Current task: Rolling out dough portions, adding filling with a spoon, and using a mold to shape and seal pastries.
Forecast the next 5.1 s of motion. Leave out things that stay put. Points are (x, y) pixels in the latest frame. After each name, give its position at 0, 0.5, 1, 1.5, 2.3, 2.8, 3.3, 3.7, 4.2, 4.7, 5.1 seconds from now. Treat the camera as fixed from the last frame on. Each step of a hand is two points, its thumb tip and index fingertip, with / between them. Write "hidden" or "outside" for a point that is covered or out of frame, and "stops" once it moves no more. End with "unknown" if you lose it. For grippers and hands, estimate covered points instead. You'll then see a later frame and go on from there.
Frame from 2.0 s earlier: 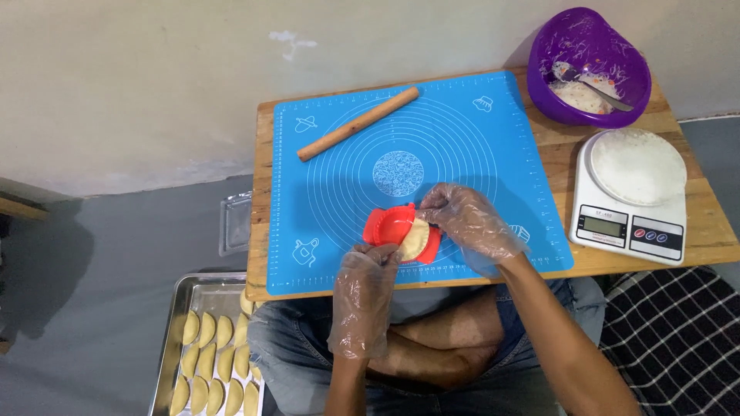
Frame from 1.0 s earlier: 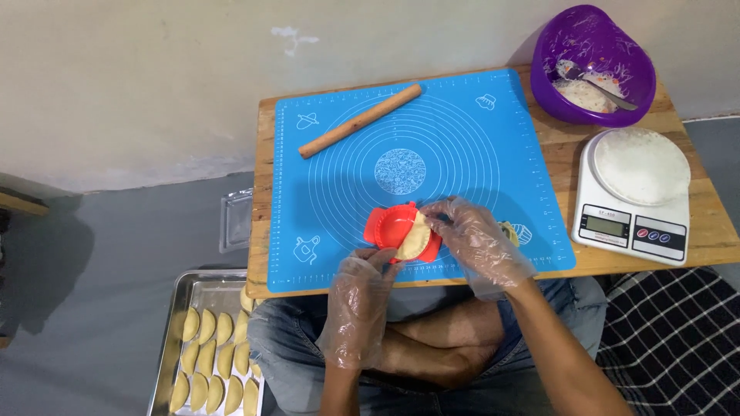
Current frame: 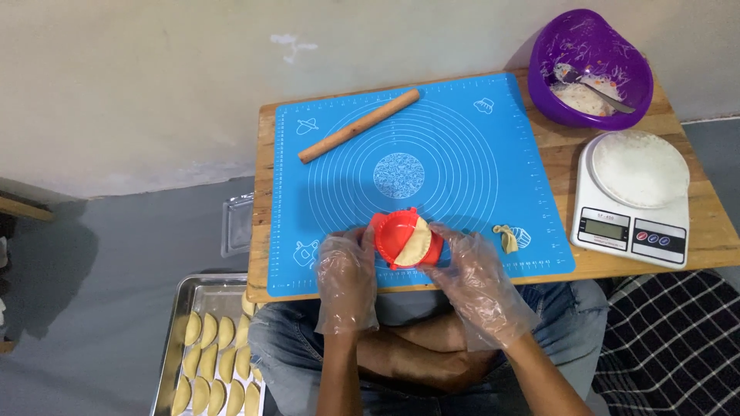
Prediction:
red plastic pastry mold: (406, 239) (413, 239) (427, 240) (418, 234) (417, 223) (409, 218) (411, 228) (411, 232) (407, 233) (403, 221) (406, 223)
left hand: (376, 229)/(366, 234) (397, 230)/(390, 228) (432, 271)/(428, 256) (383, 266)/(405, 243) (394, 264)/(407, 236) (393, 255)/(402, 231) (414, 261)/(377, 227) (412, 254)/(380, 223) stops
right hand: (420, 270)/(434, 228) (419, 272)/(436, 228) (433, 275)/(440, 219) (449, 261)/(432, 236) (441, 268)/(420, 243) (433, 264)/(415, 236) (435, 265)/(421, 247) (427, 259)/(418, 251) (424, 213)/(409, 203) (415, 240)/(409, 227) (401, 236)/(421, 243)

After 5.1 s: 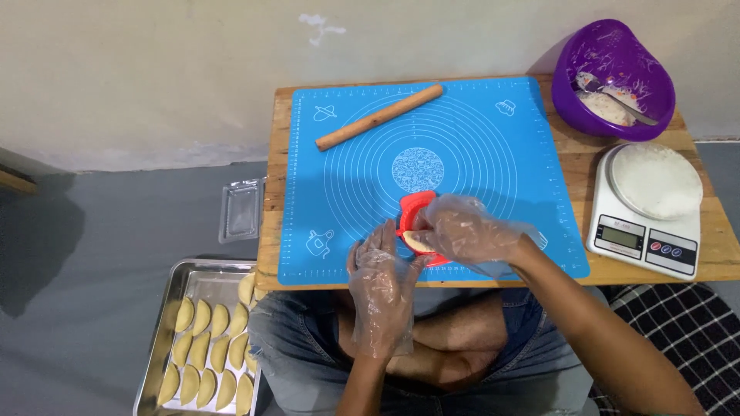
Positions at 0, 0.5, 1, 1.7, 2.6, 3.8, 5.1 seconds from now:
half-moon filled pastry: (420, 242) (419, 239) (441, 229) (424, 261) (412, 271) (379, 271) hidden
left hand: (428, 258)/(393, 224) (427, 257)/(392, 222) (427, 257)/(392, 225) (411, 293)/(400, 272) (391, 278)/(398, 277) (343, 277)/(344, 271) (232, 274)/(230, 272)
right hand: (414, 240)/(433, 248) (413, 242)/(419, 236) (441, 238)/(438, 220) (430, 271)/(413, 247) (419, 279)/(397, 250) (380, 278)/(368, 257) (312, 234)/(311, 216)

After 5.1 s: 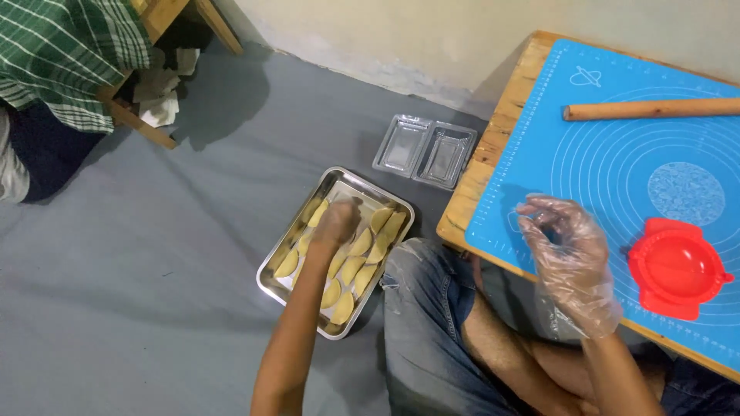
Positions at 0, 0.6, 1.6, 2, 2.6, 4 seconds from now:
left hand: (359, 215)/(358, 211) (361, 213)/(363, 212) (374, 215)/(355, 210) (362, 212)/(360, 204) (367, 211)/(362, 206) (338, 259)/(335, 240)
right hand: (518, 223)/(531, 204) (515, 231)/(527, 203) (517, 230)/(524, 209) (518, 233)/(525, 214) (519, 233)/(529, 225) (522, 244)/(540, 234)

